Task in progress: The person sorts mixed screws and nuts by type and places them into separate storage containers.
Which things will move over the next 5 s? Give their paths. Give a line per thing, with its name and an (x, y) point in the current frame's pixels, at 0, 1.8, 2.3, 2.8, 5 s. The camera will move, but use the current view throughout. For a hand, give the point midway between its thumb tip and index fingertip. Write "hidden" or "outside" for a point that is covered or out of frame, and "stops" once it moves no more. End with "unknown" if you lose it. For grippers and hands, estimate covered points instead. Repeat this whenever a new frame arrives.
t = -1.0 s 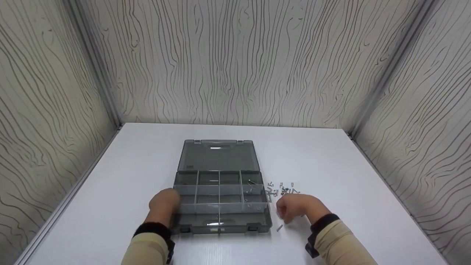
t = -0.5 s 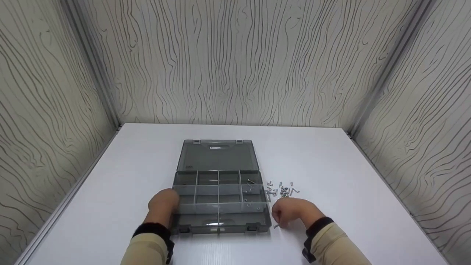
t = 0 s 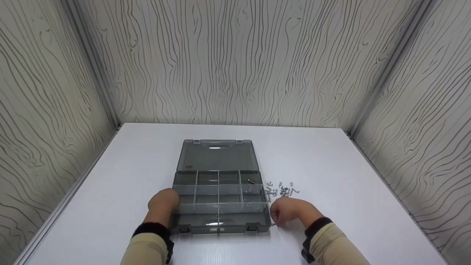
right hand: (283, 228) (270, 184) (284, 186) (295, 204) (272, 184)

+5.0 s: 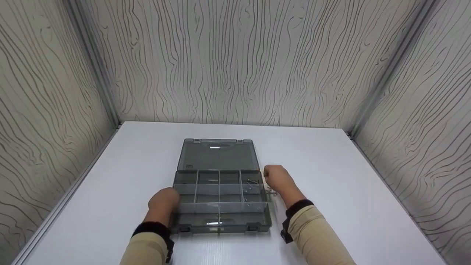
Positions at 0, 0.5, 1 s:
right hand: (272, 184) (282, 194) (282, 197)

